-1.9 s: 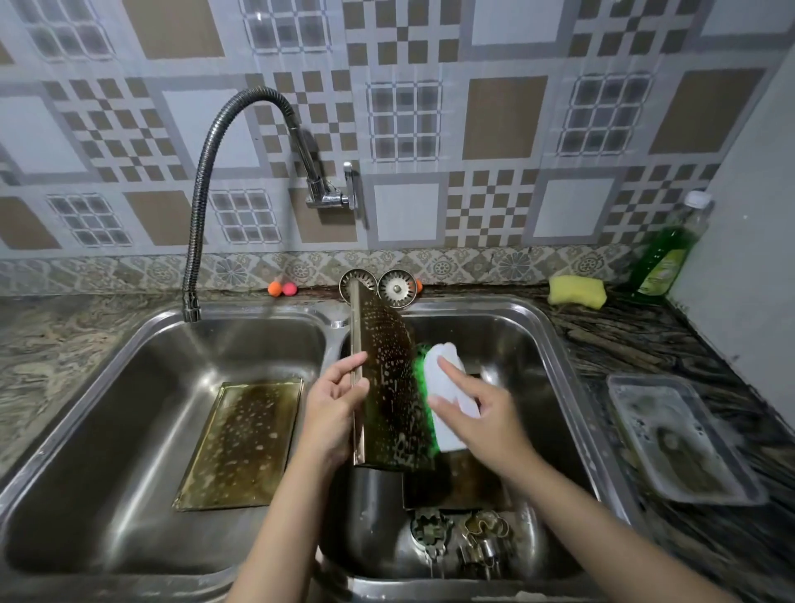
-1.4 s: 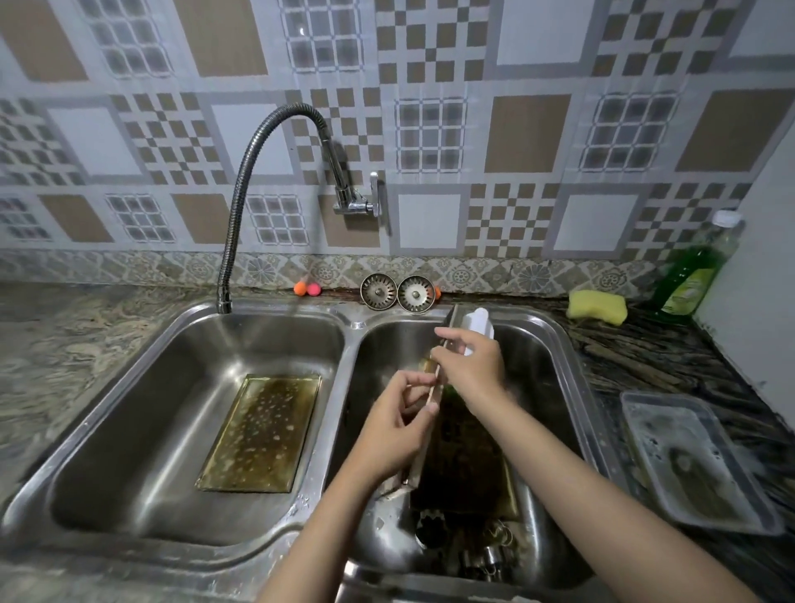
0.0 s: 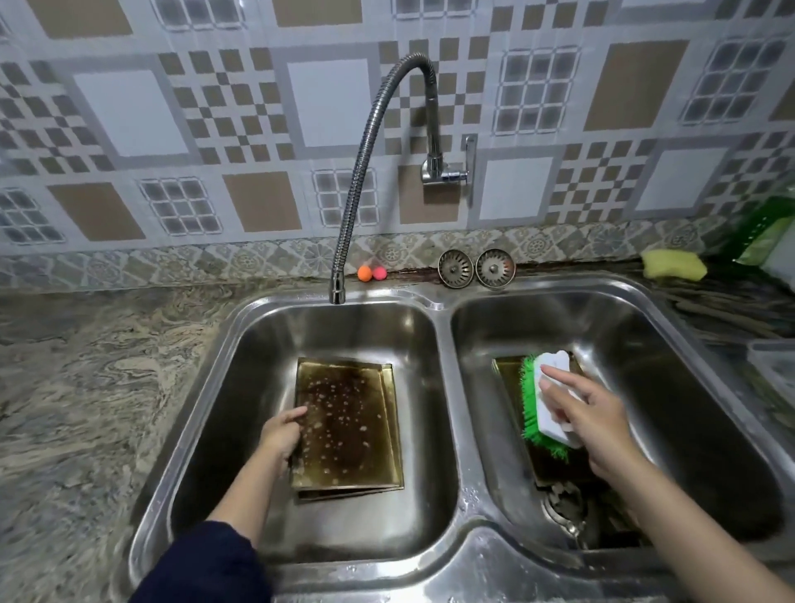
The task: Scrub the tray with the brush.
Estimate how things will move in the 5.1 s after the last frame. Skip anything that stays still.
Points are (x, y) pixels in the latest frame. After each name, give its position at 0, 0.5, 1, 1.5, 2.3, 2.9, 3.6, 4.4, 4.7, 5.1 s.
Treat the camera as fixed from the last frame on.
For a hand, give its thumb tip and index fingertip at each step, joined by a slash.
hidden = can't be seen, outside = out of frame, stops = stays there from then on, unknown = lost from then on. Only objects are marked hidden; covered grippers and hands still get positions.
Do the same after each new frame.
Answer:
white scrub brush with green bristles: (547, 400) (595, 396) (711, 416) outside outside (634, 337) (621, 349) (641, 328) (633, 380) (635, 364)
stained metal baking tray: (532, 435) (532, 435) (532, 435) (556, 408) (553, 349) (595, 385) (607, 413) (578, 381) (569, 341) (583, 339)
left hand: (295, 430)/(314, 412) (484, 364)/(486, 353) (542, 437)/(535, 437) (588, 416)/(581, 394) (599, 382)/(604, 350) (590, 391)/(607, 370) (598, 407)/(608, 392) (591, 399)/(607, 386) (588, 390)/(605, 376) (603, 381)/(610, 372)
right hand: (543, 383)/(542, 366) (589, 380)/(605, 359) (702, 404)/(703, 374) outside outside (635, 355)/(628, 308) (623, 367)/(607, 320) (638, 331)/(637, 296) (631, 385)/(622, 336) (628, 379)/(623, 327)

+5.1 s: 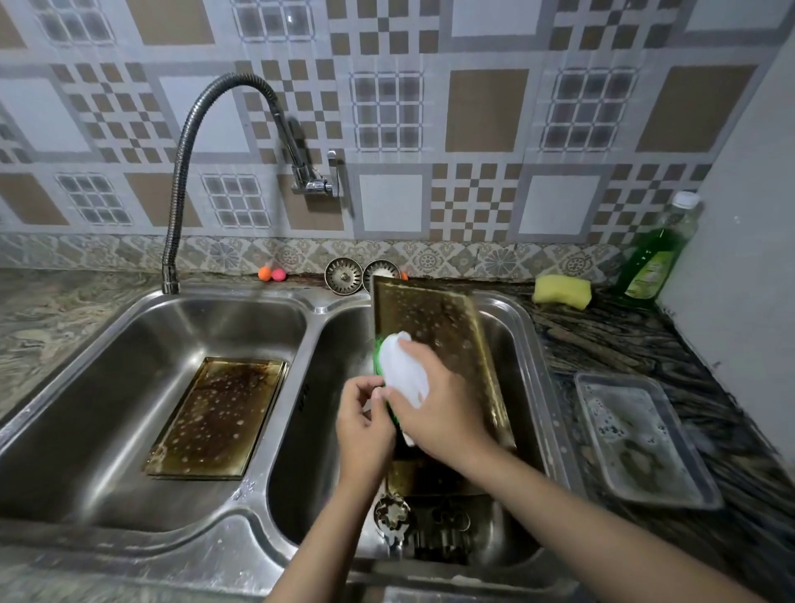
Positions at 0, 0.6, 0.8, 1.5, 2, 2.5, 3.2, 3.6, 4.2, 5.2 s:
white scrub brush with green bristles: (400, 377) (447, 366) (403, 395) (462, 305) (477, 351) (483, 368) (467, 370) (454, 334) (401, 420) (388, 339)
stained metal baking tray: (441, 354) (397, 364) (419, 345) (415, 367) (411, 383) (435, 394) (448, 429) (441, 416) (388, 362) (420, 421)
left hand: (380, 390)/(386, 383) (377, 405)/(375, 390) (381, 399)/(379, 386) (355, 406)/(358, 392) (352, 431)/(356, 416) (413, 391)/(426, 381) (410, 435)/(411, 392) (400, 436)/(396, 393) (380, 405)/(365, 371) (389, 402)/(381, 372)
right hand: (386, 389)/(400, 340) (434, 369)/(448, 328) (391, 407)/(402, 356) (456, 299)/(475, 257) (459, 393)/(452, 366) (463, 396)/(448, 385) (457, 363)/(474, 323) (444, 327)/(464, 294) (393, 422)/(417, 364) (376, 329)/(401, 286)

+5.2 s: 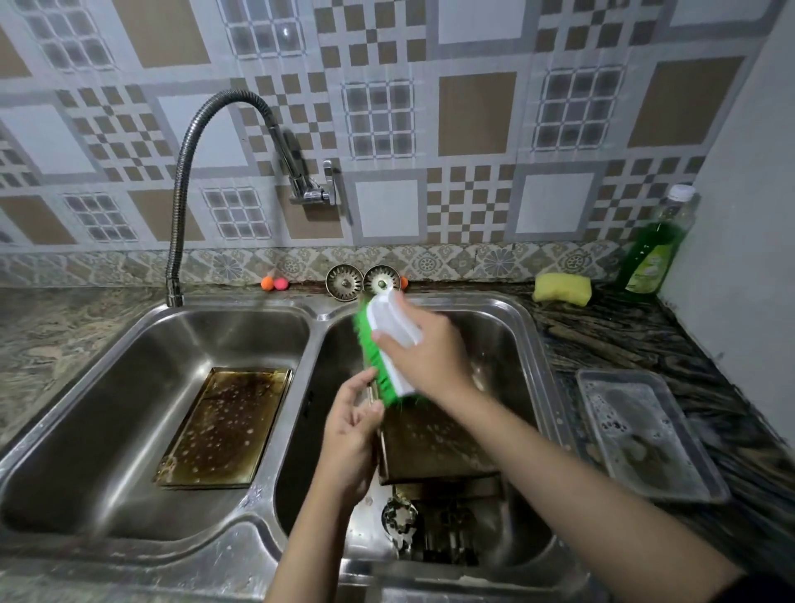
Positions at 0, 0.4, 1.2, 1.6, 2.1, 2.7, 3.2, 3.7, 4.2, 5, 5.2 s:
white scrub brush with green bristles: (386, 342) (430, 427) (466, 291) (353, 302) (302, 397) (359, 395) (450, 428) (575, 417) (636, 407) (436, 373) (428, 341)
stained metal baking tray: (422, 423) (357, 393) (413, 407) (307, 408) (208, 421) (219, 423) stops
stained metal baking tray: (450, 399) (450, 399) (450, 399) (450, 399) (450, 399) (450, 399) (450, 399) (448, 429) (443, 367) (427, 364) (419, 391)
left hand: (390, 404)/(381, 375) (335, 410)/(330, 384) (377, 431)/(366, 384) (215, 430)/(234, 412) (138, 415)/(162, 406) (236, 387)/(245, 376) (395, 455)/(398, 452) (413, 451)/(413, 433) (422, 405)/(431, 363) (379, 393)/(392, 357) (353, 409)/(360, 376)
right hand: (374, 333)/(398, 289) (412, 432)/(424, 380) (441, 318)/(439, 292) (332, 323)/(331, 303) (298, 376)/(296, 384) (357, 370)/(367, 362) (452, 414)/(451, 407) (581, 405)/(573, 395) (621, 416)/(623, 381) (426, 389)/(440, 341) (421, 350)/(435, 312)

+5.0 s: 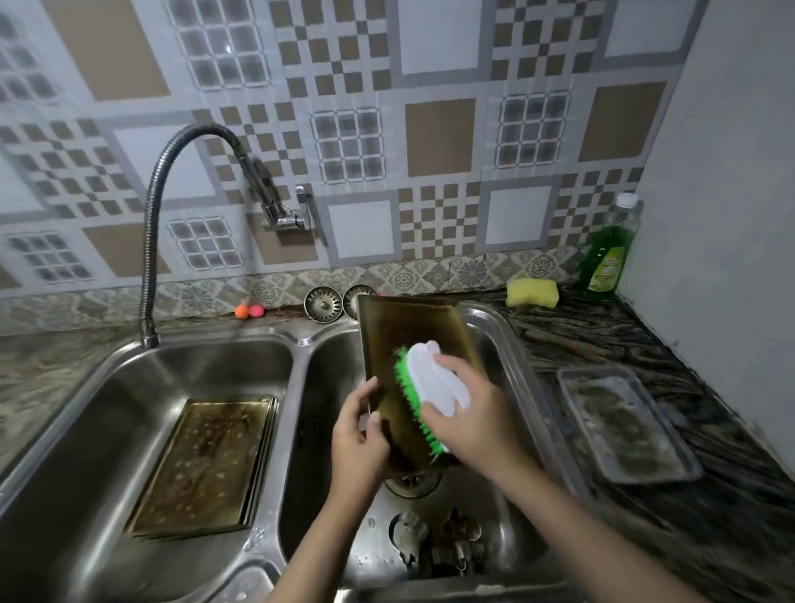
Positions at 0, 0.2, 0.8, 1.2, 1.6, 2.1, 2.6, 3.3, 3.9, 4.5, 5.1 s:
white scrub brush with green bristles: (430, 389) (416, 358) (338, 377) (366, 358) (357, 355) (391, 388) (379, 404) (349, 356) (322, 418) (447, 362) (462, 388)
stained metal baking tray: (416, 379) (407, 408) (377, 403) (398, 426) (403, 439) (351, 394) (343, 383) (380, 408) (332, 369) (364, 385) (411, 416)
left hand: (374, 415)/(384, 378) (350, 434)/(355, 400) (314, 425)/(320, 404) (329, 438)/(338, 419) (335, 453)/(344, 438) (301, 425)/(310, 411) (308, 416)/(314, 400) (341, 435)/(338, 409) (307, 424)/(299, 403) (330, 431)/(316, 412) (407, 402)/(425, 397)
right hand: (422, 406)/(430, 357) (411, 367)/(420, 329) (334, 399)/(334, 355) (362, 373)/(363, 333) (348, 369)/(355, 331) (379, 399)/(392, 358) (367, 416)/(382, 367) (337, 360)/(353, 320) (311, 420)/(320, 370) (417, 411)/(415, 380) (448, 419)/(433, 400)

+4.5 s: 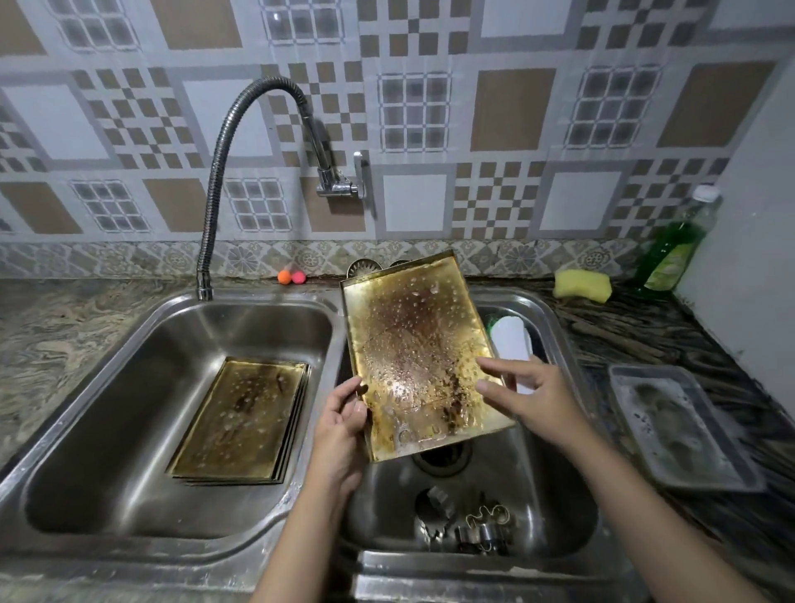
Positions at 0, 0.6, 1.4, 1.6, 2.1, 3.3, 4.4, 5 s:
white scrub brush with green bristles: (511, 344) (517, 374) (506, 351) (448, 347) (457, 335) (406, 409) (431, 397) (462, 340)
stained metal baking tray: (420, 358) (460, 395) (469, 410) (475, 414) (468, 413) (408, 350) (409, 364) (427, 397)
left hand: (381, 400)/(365, 381) (462, 381)/(480, 378) (448, 427)/(443, 389) (447, 433)/(441, 391) (433, 438)/(425, 399) (406, 394)/(378, 366) (404, 393)/(398, 371) (423, 417)/(425, 393)
right hand: (474, 390)/(473, 360) (499, 403)/(485, 383) (496, 343)/(524, 310) (444, 351)/(456, 297) (451, 334)/(472, 282) (390, 420)/(412, 348) (423, 396)/(448, 349) (426, 359)/(419, 339)

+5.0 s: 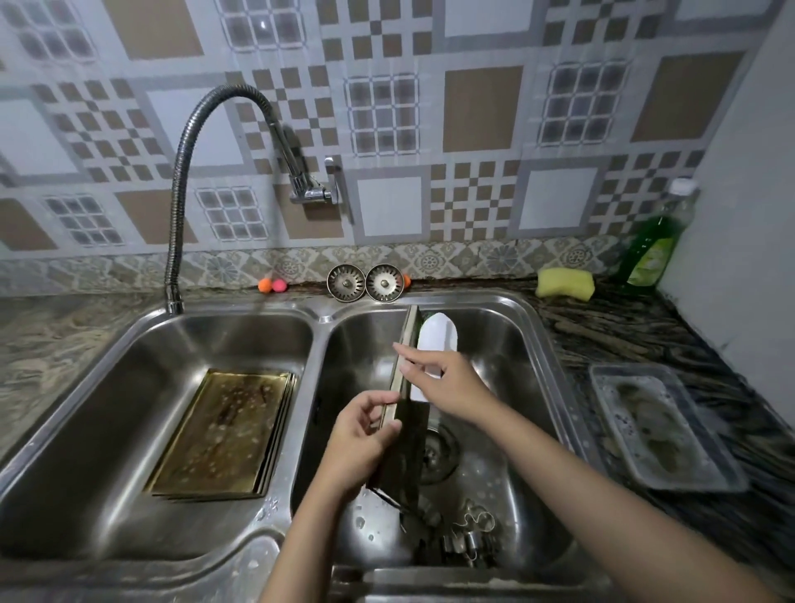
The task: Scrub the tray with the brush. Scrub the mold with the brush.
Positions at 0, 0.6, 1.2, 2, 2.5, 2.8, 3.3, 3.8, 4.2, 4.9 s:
white scrub brush with green bristles: (435, 344) (479, 323) (307, 366) (313, 408) (415, 431) (474, 461) (567, 439) (645, 413) (647, 390) (487, 407)
stained metal baking tray: (402, 404) (411, 407) (253, 429) (215, 430) stops
small metal cookie mold: (426, 512) (426, 512) (426, 512) (426, 512) (426, 512) (426, 512) (438, 500) (479, 432) (485, 426) (460, 423)
left hand: (397, 425)/(399, 401) (379, 418)/(378, 399) (179, 450)/(195, 422) (185, 415)/(196, 400) (341, 447)/(349, 428) (421, 502)/(415, 483) (452, 495)/(442, 468) (491, 433)/(479, 418) (488, 424)/(486, 406) (478, 427)/(479, 410)
right hand: (398, 366)/(392, 345) (435, 348)/(432, 329) (289, 364)/(286, 353) (309, 395)/(310, 382) (413, 411)/(426, 394) (474, 439)/(479, 422) (564, 417)/(565, 402) (624, 403)/(639, 368) (630, 382)/(650, 347) (483, 404)/(493, 370)

